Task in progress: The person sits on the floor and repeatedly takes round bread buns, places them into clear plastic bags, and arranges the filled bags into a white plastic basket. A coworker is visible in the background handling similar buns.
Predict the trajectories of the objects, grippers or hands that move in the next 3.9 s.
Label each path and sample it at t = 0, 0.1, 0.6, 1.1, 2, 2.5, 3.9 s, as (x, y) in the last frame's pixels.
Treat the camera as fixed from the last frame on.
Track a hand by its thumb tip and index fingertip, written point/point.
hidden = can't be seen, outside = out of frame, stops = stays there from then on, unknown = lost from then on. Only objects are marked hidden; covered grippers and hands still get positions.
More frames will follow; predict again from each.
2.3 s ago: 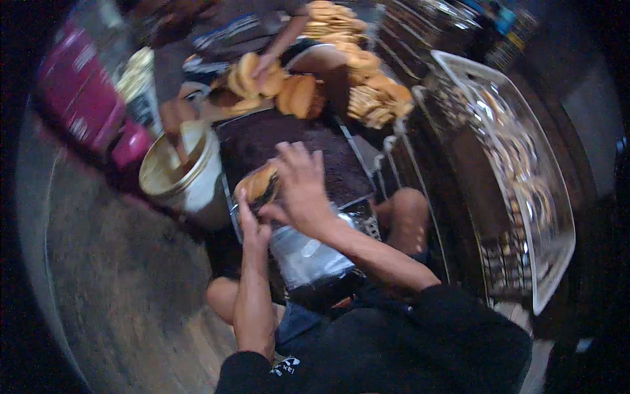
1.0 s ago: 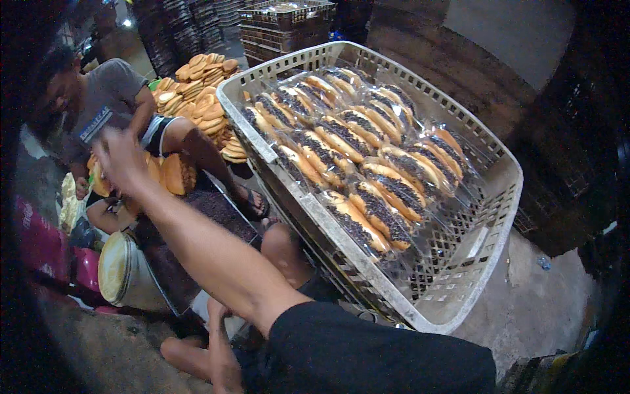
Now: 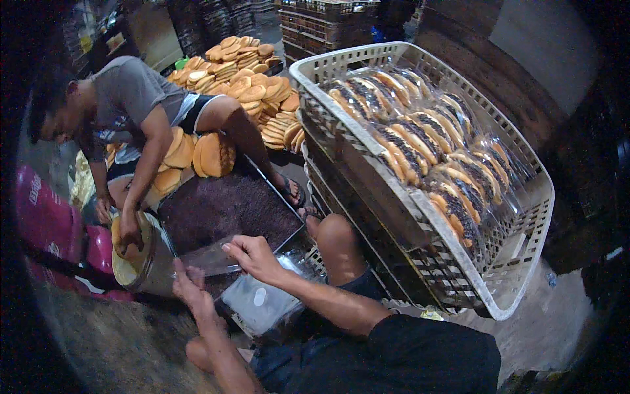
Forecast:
folded bread bun: hidden hidden (138, 177) (138, 177) (200, 221) (220, 217) (195, 252)
clear plastic bag: (209, 260) (184, 259) (143, 290) (161, 280) (290, 341) (194, 256) (201, 249)
left hand: (171, 266)/(181, 265) (154, 270)/(164, 267) (137, 295)/(146, 299) (130, 291)/(140, 284) (280, 295)/(276, 308) (152, 279)/(162, 268) (189, 262)/(197, 256)
right hand: (228, 248)/(233, 248) (231, 242)/(234, 237) (219, 286)/(220, 275) (217, 256)/(213, 247) (222, 227)/(214, 208) (232, 197)/(234, 192) (204, 280)/(186, 252)

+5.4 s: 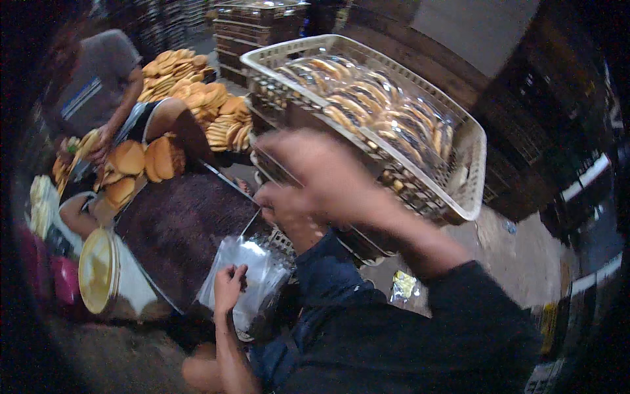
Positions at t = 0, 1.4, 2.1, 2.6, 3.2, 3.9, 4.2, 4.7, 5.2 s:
folded bread bun: hidden (160, 207) (165, 210) (179, 210) (165, 232) (177, 246) (383, 109) (449, 157) hidden
clear plastic bag: (241, 276) (120, 263) (121, 266) (127, 257) (165, 234) (175, 239) (382, 104) (450, 152) hidden
left hand: (243, 267)/(240, 279) (105, 302)/(106, 287) (98, 312)/(101, 291) (103, 291)/(108, 278) (146, 256)/(156, 237) (152, 260)/(162, 255) (168, 262)/(176, 264) (253, 267)/(238, 275) (252, 267)/(244, 279)
right hand: (275, 190)/(274, 145) (204, 217)/(204, 204) (182, 214)/(169, 198) (192, 194)/(195, 187) (180, 205)/(178, 186) (194, 247)/(184, 210) (388, 118)/(394, 65) (441, 146)/(448, 142) (311, 108)/(319, 95)

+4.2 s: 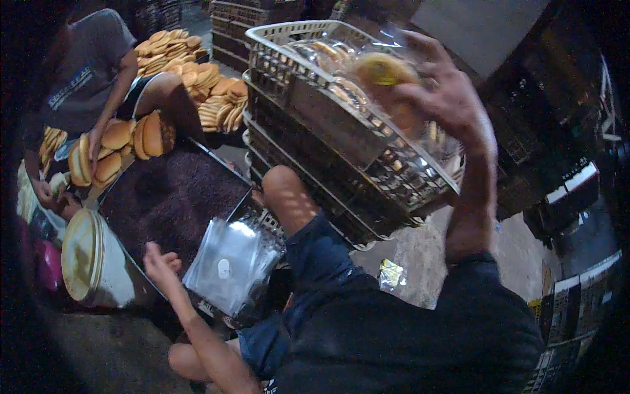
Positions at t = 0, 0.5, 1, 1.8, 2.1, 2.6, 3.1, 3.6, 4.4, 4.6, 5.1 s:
folded bread bun: (388, 87) (443, 143) hidden hidden hidden hidden hidden hidden hidden hidden hidden
clear plastic bag: (386, 84) (444, 138) hidden hidden hidden hidden hidden hidden hidden hidden hidden
folded bread bun: hidden hidden (154, 154) (154, 154) (154, 154) (130, 200) (144, 189) (150, 182) (141, 183) (123, 209) (131, 235)
clear plastic bag: hidden (237, 257) (234, 258) (199, 208) (113, 246) (146, 231) (116, 244) (122, 242) (154, 198) (155, 208) (159, 225)
left hand: (153, 245)/(162, 248) (241, 251)/(225, 260) (240, 251)/(231, 264) (158, 225)/(165, 225) (116, 258)/(122, 255) (103, 256)/(129, 263) (91, 278)/(109, 282) (97, 267)/(106, 256) (120, 242)/(127, 222) (137, 232)/(143, 220) (146, 229)/(147, 227)
right hand: (392, 97)/(399, 49) (437, 132)/(442, 130) (314, 83)/(323, 72) (226, 200)/(228, 200) (198, 190)/(202, 167) (158, 190)/(144, 183) (183, 192)/(176, 176) (181, 192)/(181, 182) (181, 160)/(179, 150) (170, 182)/(170, 159) (176, 243)/(154, 206)

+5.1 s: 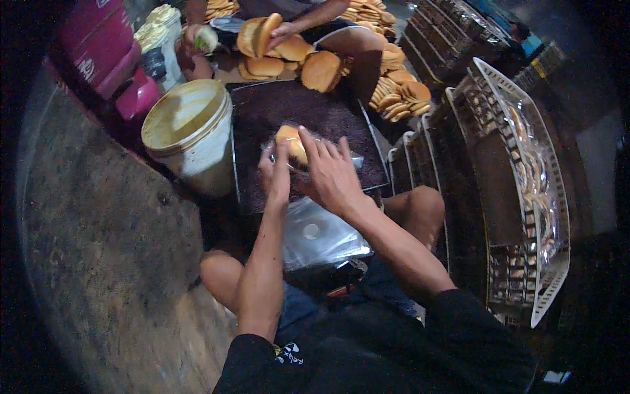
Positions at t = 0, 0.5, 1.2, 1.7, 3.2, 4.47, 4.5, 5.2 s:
folded bread bun: (292, 146) (581, 218) hidden hidden hidden hidden hidden hidden
clear plastic bag: (295, 151) (581, 214) hidden hidden hidden hidden hidden hidden
folded bread bun: hidden hidden hidden (312, 80) (309, 122) (295, 128) (298, 131) (559, 281)
clear plastic bag: hidden (324, 222) (345, 172) (344, 166) (257, 121) (293, 133) (296, 137) (560, 279)
left hand: (279, 144)/(276, 142) (317, 199)/(300, 199) (350, 197)/(339, 204) (291, 148)/(300, 152) (192, 127)/(210, 121) (270, 133)/(276, 133) (273, 133)/(276, 134) (270, 129)/(274, 129)
right hand: (302, 178)/(310, 134) (583, 214)/(601, 186) (367, 180)/(372, 170) (376, 179)/(374, 176) (323, 140)/(331, 120) (308, 149)/(334, 102) (305, 154)/(324, 107) (578, 261)/(593, 252)

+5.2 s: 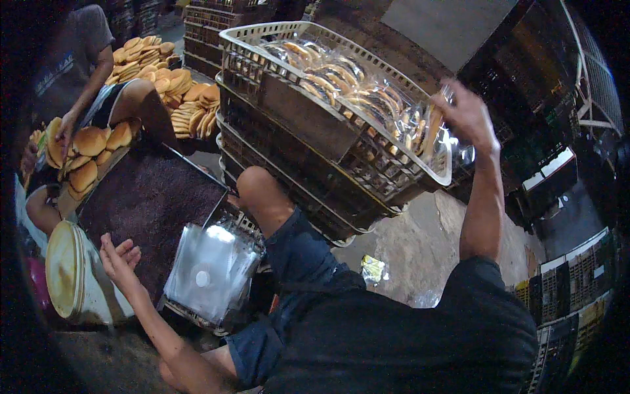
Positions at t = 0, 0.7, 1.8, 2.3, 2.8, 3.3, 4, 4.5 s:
clear plastic bag: hidden hidden hidden (210, 268) (208, 267) (171, 249) (109, 226) (99, 266)
white basket stack with bagged buns: (325, 123) (325, 123) (315, 84) (309, 76) stops
left hand: (102, 239)/(109, 235) (98, 279)/(105, 270) (120, 260)/(127, 259) (210, 261)/(197, 277) (211, 260)/(204, 272) (178, 240)/(196, 255) (77, 256)/(82, 259) (69, 310)/(75, 303)
right hand: (437, 97)/(448, 77) (464, 156)/(471, 141) (365, 74)/(372, 63) (318, 84)/(314, 79) (324, 149)/(325, 150) (196, 227)/(192, 228) (119, 193)/(124, 204) (128, 210)/(128, 208)

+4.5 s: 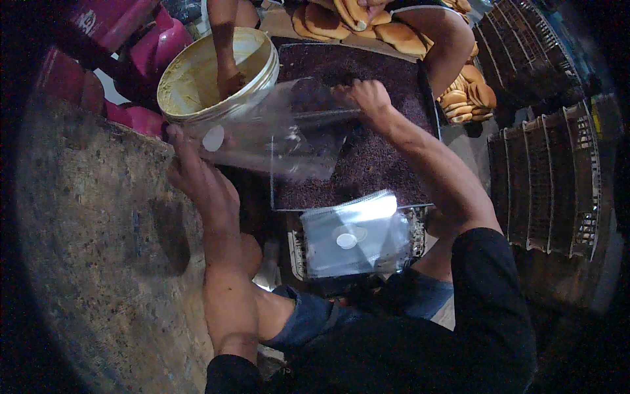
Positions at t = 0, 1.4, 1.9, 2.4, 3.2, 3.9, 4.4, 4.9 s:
folded bread bun: (344, 93) (432, 175) (445, 104) (410, 127) (481, 117) (490, 106) (511, 112) (537, 157)
clear plastic bag: (276, 133) (440, 178) (446, 102) (411, 134) (483, 122) (494, 112) (514, 119) (534, 169)
stack of empty multicolored crates: hidden hidden outside outside outside outside outside (473, 381)
left hand: (177, 134)/(195, 125) (394, 151)/(397, 140) (443, 100)/(441, 103) (407, 127)/(400, 127) (490, 132)/(480, 126) (493, 117)/(489, 110) (494, 85)/(491, 76) (526, 175)/(512, 154)
right hand: (347, 101)/(346, 98) (484, 211)/(514, 199) (444, 337)/(450, 339) (457, 228)/(472, 213) outside outside (477, 374)/(468, 378) (468, 364)/(467, 366)

